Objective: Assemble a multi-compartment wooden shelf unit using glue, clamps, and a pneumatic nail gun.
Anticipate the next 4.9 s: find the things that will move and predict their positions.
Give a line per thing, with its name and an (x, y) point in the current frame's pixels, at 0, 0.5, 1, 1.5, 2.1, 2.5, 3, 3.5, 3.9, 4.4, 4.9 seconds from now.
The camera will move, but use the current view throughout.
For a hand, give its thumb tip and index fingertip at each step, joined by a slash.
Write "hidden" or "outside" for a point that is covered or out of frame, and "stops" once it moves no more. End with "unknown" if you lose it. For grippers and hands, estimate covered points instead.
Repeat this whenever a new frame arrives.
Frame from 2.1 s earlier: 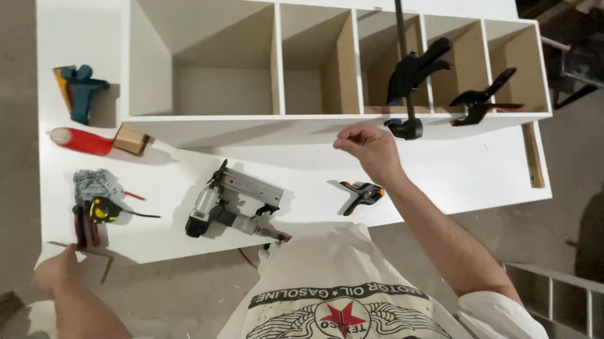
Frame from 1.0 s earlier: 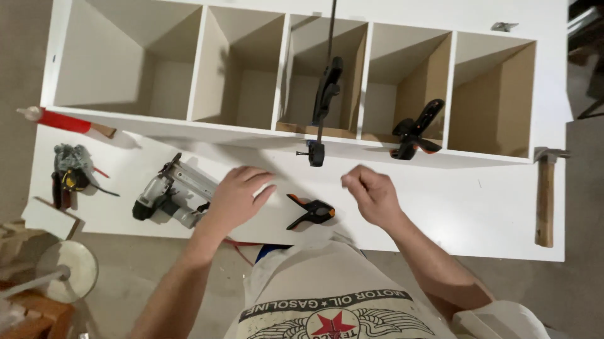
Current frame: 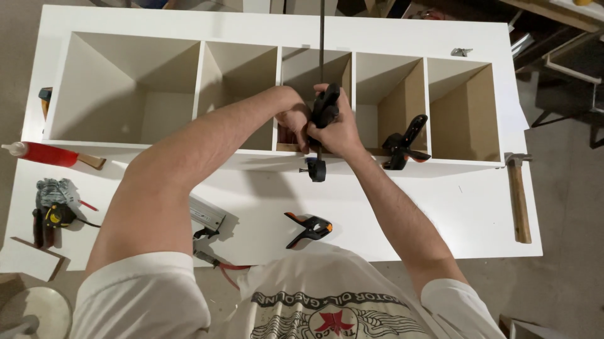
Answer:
black bar clamp with blue pads: (323, 108) (323, 109) (460, 218) (477, 229) (469, 212) stops
left hand: (309, 164)/(297, 145) (307, 153)/(298, 142) (330, 155)/(311, 151) (343, 149)/(328, 148) (342, 147)/(325, 144) (342, 148)/(330, 147) (345, 148)/(337, 148) (340, 148)/(339, 147) (338, 150)/(339, 146) (338, 147)/(340, 144) (334, 158)/(327, 148)
right hand: (314, 125)/(318, 86) (311, 126)/(315, 91) (436, 214)/(486, 197) (471, 237)/(473, 215) (458, 227)/(461, 199) (351, 149)/(357, 154) (344, 144)/(347, 139) (342, 144)/(345, 141) (341, 148)/(346, 136) (343, 146)/(349, 136) (337, 148)/(346, 137)

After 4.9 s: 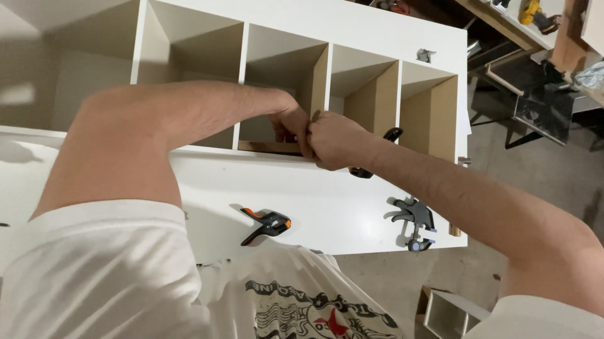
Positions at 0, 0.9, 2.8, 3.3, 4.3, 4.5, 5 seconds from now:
black and orange spring clamp: (385, 143) (385, 143) (385, 143) (385, 143) (415, 166) (413, 162) (578, 221)
small white spacer board: (272, 147) (273, 140) outside outside outside outside hidden
left hand: (310, 168)/(300, 153) (311, 144)/(312, 137) unknown
right hand: (314, 160)/(324, 147) (320, 136)/(319, 119) (304, 234)/(305, 229) (371, 242)/(364, 240) (395, 193)/(433, 137) (396, 165)/(418, 136) (531, 216)/(581, 186)

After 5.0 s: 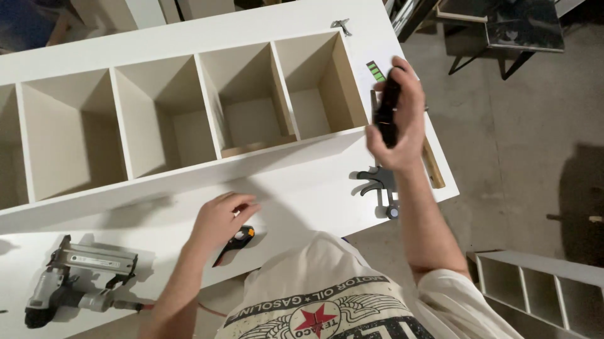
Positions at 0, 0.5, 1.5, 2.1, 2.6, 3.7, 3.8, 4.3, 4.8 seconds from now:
black and orange spring clamp: (387, 111) (405, 159) (398, 158) stops
small white spacer board: (258, 146) (250, 150) (251, 152) (249, 156) (248, 159) (234, 108) (243, 95) (406, 86) (382, 93)
left hand: (257, 207)/(254, 200) (292, 140)/(272, 145) (293, 141)/(292, 140) (284, 146)/(292, 144) (279, 149)/(290, 147) (272, 90)/(276, 99) (283, 68)/(285, 76) (250, 174)/(254, 162) (294, 240)/(299, 245)
right hand: (366, 126)/(390, 76) (373, 161)/(384, 134) (291, 137)/(287, 126) (287, 138)/(289, 129) (284, 136)/(287, 128) (270, 82)/(265, 72) (283, 67)/(275, 54) (420, 104)/(418, 111) (392, 104)/(392, 110)

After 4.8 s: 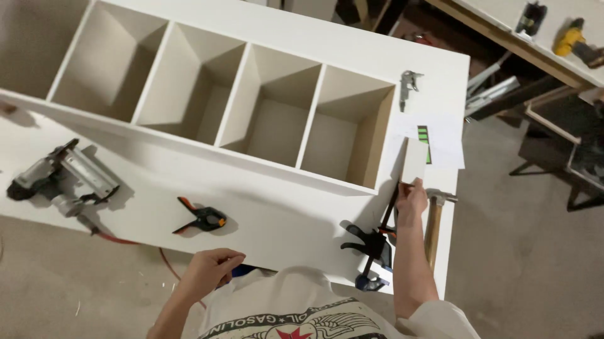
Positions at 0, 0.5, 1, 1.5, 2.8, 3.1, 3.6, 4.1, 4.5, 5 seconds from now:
white multi-compartment shelf unit: (160, 94) (160, 94) (160, 94) (160, 94) (160, 94) (160, 94) (180, 77) (192, 74) (188, 112) (202, 101)
left hand: (239, 258)/(242, 263) (179, 309)/(187, 312) outside/(169, 331) (104, 292)/(109, 281) outside (1, 85)/(11, 100) outside/(9, 62) outside outside/(10, 12) outside
right hand: (418, 178)/(415, 184) (377, 217)/(376, 221) outside (179, 297)/(177, 301) (210, 172)/(227, 158) (217, 161)/(240, 160) (218, 125)/(246, 128) (241, 58)/(281, 75) (240, 86)/(276, 107) (253, 45)/(284, 71)

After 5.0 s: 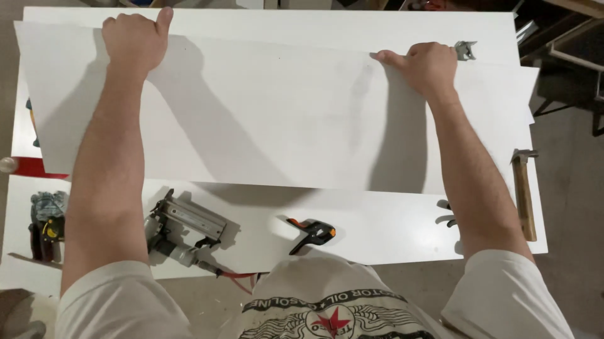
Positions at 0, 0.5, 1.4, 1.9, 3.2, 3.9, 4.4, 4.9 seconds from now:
white multi-compartment shelf unit: (278, 115) (280, 105) (272, 115) (323, 95) stops
small white spacer board: (34, 275) (34, 275) (34, 275) (34, 275) (34, 275) (34, 275) (19, 279) (6, 283)
left hand: (165, 5)/(143, 48) (188, 4)/(163, 38) (193, 22)/(171, 47) (244, 232)/(245, 228) outside outside outside/(13, 320) (8, 298)/(20, 293)
right hand: (379, 48)/(421, 67) (372, 43)/(410, 65) (370, 54)/(401, 78) (296, 236)/(298, 237) outside outside/(81, 332) (17, 285)/(32, 273) (0, 288)/(19, 278)

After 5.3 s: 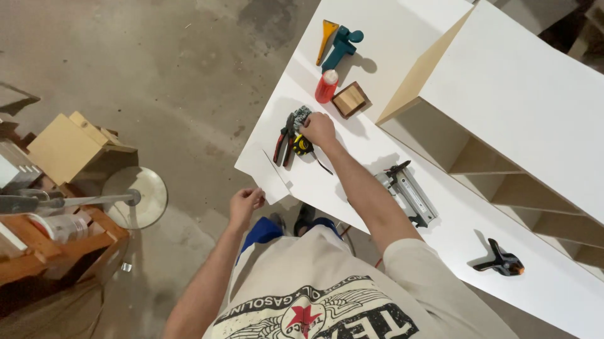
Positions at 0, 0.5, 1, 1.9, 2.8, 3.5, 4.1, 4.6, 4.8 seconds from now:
small white spacer board: (268, 179) (254, 187) (254, 187) (254, 187) (254, 187) (254, 187) (262, 185) (269, 212) (260, 217)
gray patterned rag: (302, 118) (275, 146) (267, 226) (271, 203) (296, 240) (277, 235) (296, 263) (280, 244) (290, 226)
left hand: (263, 190)/(258, 192) (242, 173)/(235, 156) (244, 225)/(253, 207) (232, 210)/(239, 202) (282, 243)/(286, 231) (269, 234)/(267, 230) (249, 191)/(272, 178) (253, 223)/(282, 203) (253, 232)/(282, 217)
right hand: (300, 128)/(306, 128) (289, 156)/(289, 157) (264, 232)/(263, 234) (277, 256)/(282, 250) (291, 292)/(298, 265) (272, 247)/(279, 236) (293, 270)/(301, 259) (275, 261)/(276, 255) (286, 248)/(285, 244)

